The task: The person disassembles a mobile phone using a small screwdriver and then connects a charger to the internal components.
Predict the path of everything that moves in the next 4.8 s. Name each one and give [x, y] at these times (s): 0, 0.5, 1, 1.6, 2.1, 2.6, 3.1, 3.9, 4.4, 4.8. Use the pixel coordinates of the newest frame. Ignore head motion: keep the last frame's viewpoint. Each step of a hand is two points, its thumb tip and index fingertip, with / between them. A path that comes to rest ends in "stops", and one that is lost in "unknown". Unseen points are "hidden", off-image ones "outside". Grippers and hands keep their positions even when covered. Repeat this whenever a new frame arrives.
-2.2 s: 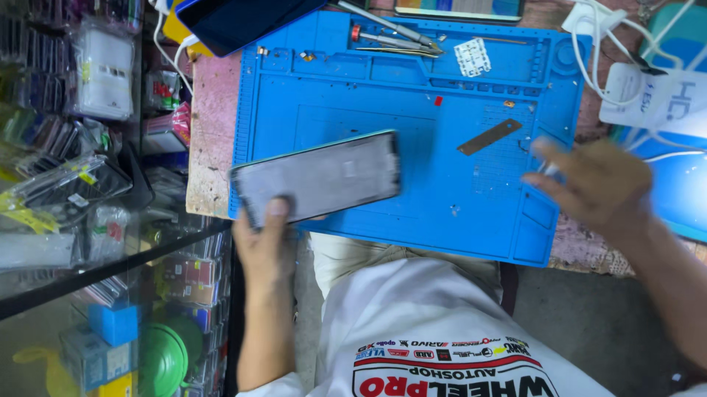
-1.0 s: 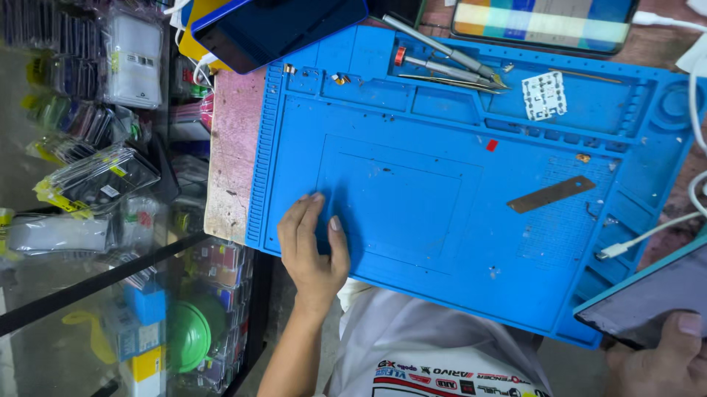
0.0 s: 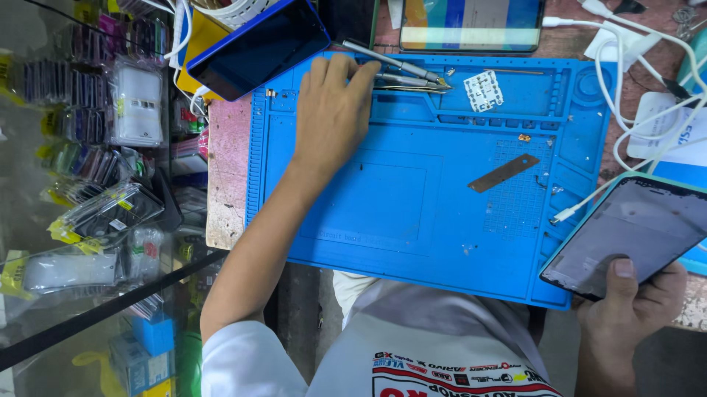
phone body: [627, 237] [624, 238] [503, 246] [455, 213] [454, 212] [447, 216] [453, 213] [452, 218] [481, 202] [462, 205]
teal phone back cover: [627, 237] [624, 238] [499, 245] [449, 215] [450, 213] [447, 216] [453, 213] [452, 218] [481, 202] [462, 205]
left hand: [369, 88]/[375, 68] [377, 76]/[378, 75] [387, 63]/[385, 59] [399, 212]/[394, 217] [394, 206]/[390, 209] [389, 202]/[390, 211] [391, 203]/[388, 212] [394, 207]/[392, 212] [372, 177]/[373, 170] [377, 127]/[387, 96]
right hand: [623, 262]/[633, 258] [615, 261]/[628, 258] [515, 262]/[521, 235] [462, 222]/[459, 180] [455, 228]/[463, 178] [444, 236]/[466, 186] [450, 233]/[473, 183] [447, 237]/[471, 184] [471, 225]/[498, 185] [462, 226]/[490, 183]

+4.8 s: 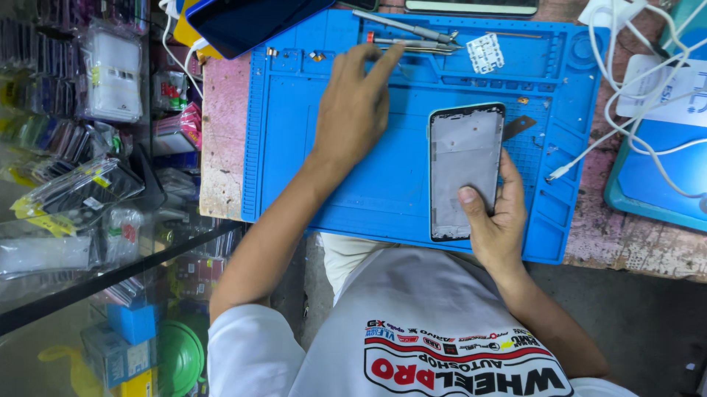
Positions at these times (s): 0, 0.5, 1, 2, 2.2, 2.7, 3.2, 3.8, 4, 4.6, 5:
phone body: [465, 171] [433, 173] [432, 176] [488, 164] [489, 164] [453, 212] [530, 197] [409, 149] [417, 149] [433, 152] [443, 168]
teal phone back cover: [465, 171] [433, 173] [432, 176] [488, 164] [489, 164] [456, 207] [534, 190] [413, 149] [419, 149] [433, 152] [443, 168]
left hand: [383, 86]/[397, 51] [387, 133]/[391, 133] [384, 132]/[390, 137] [385, 74]/[389, 66] [402, 60]/[404, 39] [426, 192]/[421, 145] [440, 200]/[413, 133] [437, 166]/[366, 99] [444, 172]/[373, 100] [456, 183]/[386, 100] [454, 188]/[401, 110]
right hand: [465, 191]/[493, 149] [439, 188]/[464, 144] [440, 188]/[465, 147] [489, 187]/[514, 151] [507, 187]/[510, 159] [457, 221]/[468, 195] [496, 204]/[514, 183] [451, 219]/[440, 191] [442, 223]/[436, 201] [444, 214]/[442, 206] [457, 200]/[461, 179]

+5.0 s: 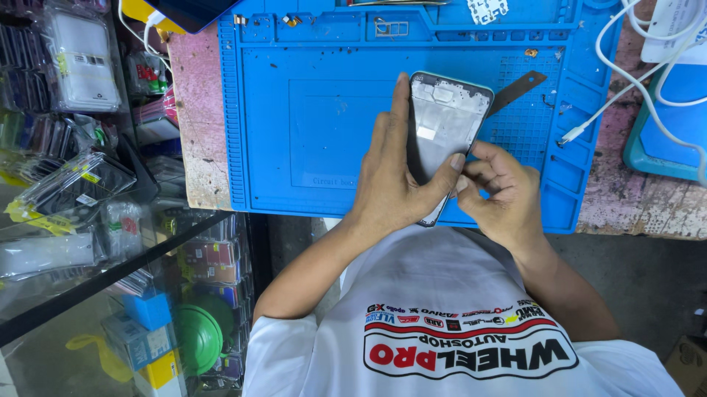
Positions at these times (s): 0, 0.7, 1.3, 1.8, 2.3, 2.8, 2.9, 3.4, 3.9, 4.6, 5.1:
phone body: [444, 141] [450, 158] [450, 185] [431, 192] [422, 197] [422, 149] [435, 145] [460, 142] [461, 165] [413, 117] [417, 128]
teal phone back cover: [444, 141] [450, 158] [450, 185] [431, 192] [422, 197] [422, 149] [435, 145] [460, 142] [461, 165] [413, 117] [423, 129]
left hand: [458, 164]/[392, 78] [452, 210]/[438, 103] [437, 215]/[448, 144] [416, 215]/[441, 159] [402, 219]/[445, 165] [435, 204]/[367, 129] [439, 210]/[375, 128] [437, 225]/[403, 122] [434, 227]/[408, 130] [448, 179]/[364, 101] [467, 184]/[378, 103]
right hand: [461, 175]/[465, 151] [503, 163]/[491, 153] [509, 189]/[507, 160] [499, 202]/[489, 190] [489, 218]/[465, 198] [449, 205]/[448, 192] [456, 203]/[453, 174] [483, 170]/[489, 139] [501, 158]/[493, 151] [445, 202]/[452, 160] [427, 206]/[455, 176]

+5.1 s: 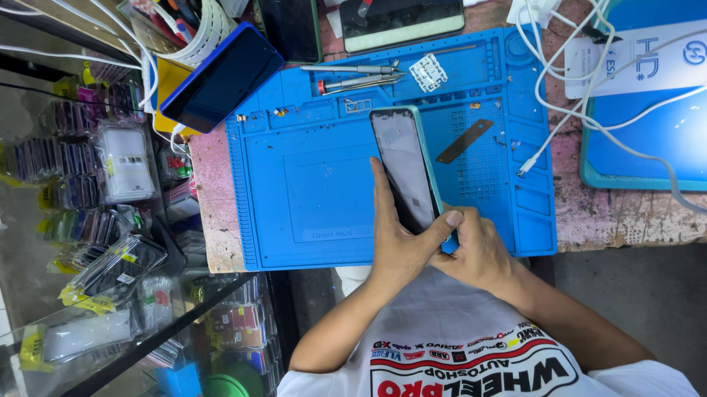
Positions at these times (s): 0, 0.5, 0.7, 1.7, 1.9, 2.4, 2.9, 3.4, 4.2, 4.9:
phone body: [405, 173] [414, 162] [405, 165] [441, 177] [444, 178] [441, 185] [439, 194] [424, 188] [388, 178] [424, 167]
teal phone back cover: [411, 173] [419, 162] [410, 165] [441, 177] [444, 178] [441, 186] [438, 194] [442, 209] [411, 186] [436, 180]
left hand: [455, 217]/[368, 159] [455, 215]/[381, 145] [442, 218]/[375, 145] [447, 234]/[395, 158] [440, 235]/[398, 156] [422, 242]/[404, 154] [407, 245]/[414, 157] [396, 254]/[417, 172] [368, 215]/[398, 169] [420, 237]/[390, 158]
right hand: [430, 240]/[449, 210] [436, 235]/[449, 205] [431, 241]/[439, 203] [480, 162]/[474, 127] [493, 161]/[481, 136] [499, 178]/[483, 155] [496, 192]/[480, 176] [492, 166]/[471, 137] [428, 165]/[439, 100] [452, 154]/[449, 149]

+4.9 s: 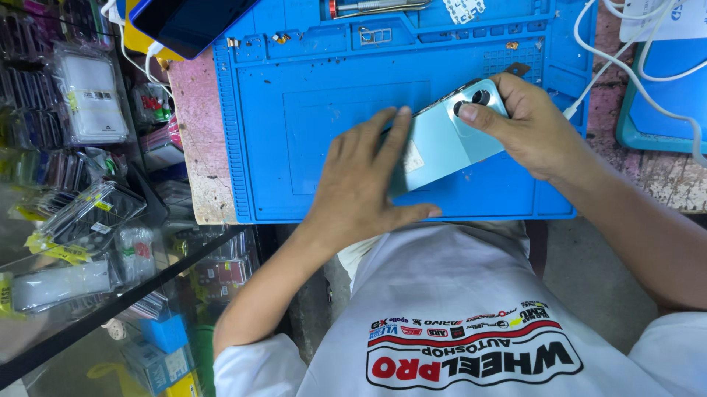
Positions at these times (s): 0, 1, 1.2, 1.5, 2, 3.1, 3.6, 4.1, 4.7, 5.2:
phone body: [433, 124] [432, 142] [432, 134] stops
teal phone back cover: [444, 141] [398, 142] [392, 140] [399, 126] stops
left hand: [423, 203]/[396, 109] [387, 152]/[441, 124] [365, 161]/[414, 122] [296, 147]/[279, 112] [287, 132]/[277, 107] [291, 113]/[290, 100] [295, 98]/[296, 74] outside outside outside
right hand: [466, 111]/[462, 105] [481, 177]/[489, 107] [497, 178]/[500, 134] [524, 158]/[522, 171] [505, 150]/[517, 148] [509, 131]/[504, 127] [492, 162]/[490, 126] [485, 173]/[481, 142] [505, 148]/[507, 118] unknown

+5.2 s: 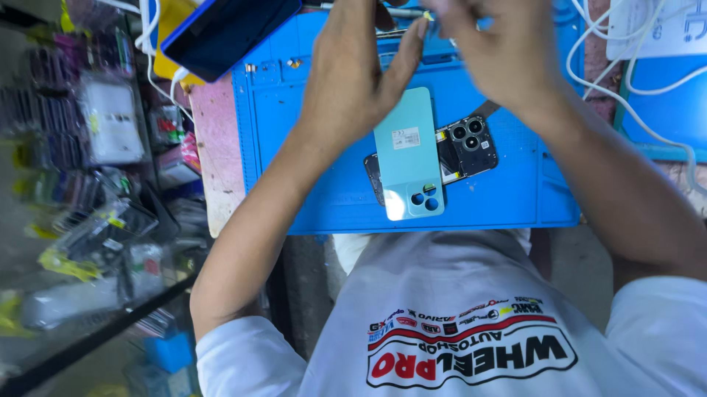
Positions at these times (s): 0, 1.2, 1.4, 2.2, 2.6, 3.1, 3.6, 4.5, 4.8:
phone body: [440, 158] [442, 163] [445, 166] [452, 123] [438, 126] [449, 145] [445, 145] [449, 158] [446, 160]
teal phone back cover: [409, 153] [409, 143] [412, 151] [437, 155] [422, 153] [441, 188] [449, 186] [450, 164] [450, 164]
small red-capped screwdriver: hidden [604, 129] [623, 152] [599, 157] [551, 225] [537, 219] [539, 213] [532, 198] [536, 201]
white charging cable: [563, 135] [563, 135] [563, 135] [579, 144] [535, 201] [519, 193] [522, 188] [514, 181] [516, 181]
left hand: [418, 35]/outside [469, 185]/[468, 153] [495, 177]/[497, 123] [412, 104]/[480, 77] [416, 100]/[473, 97] [404, 144]/[420, 115] [448, 226]/[439, 149] [395, 188]/[399, 123] [398, 187]/[402, 122]

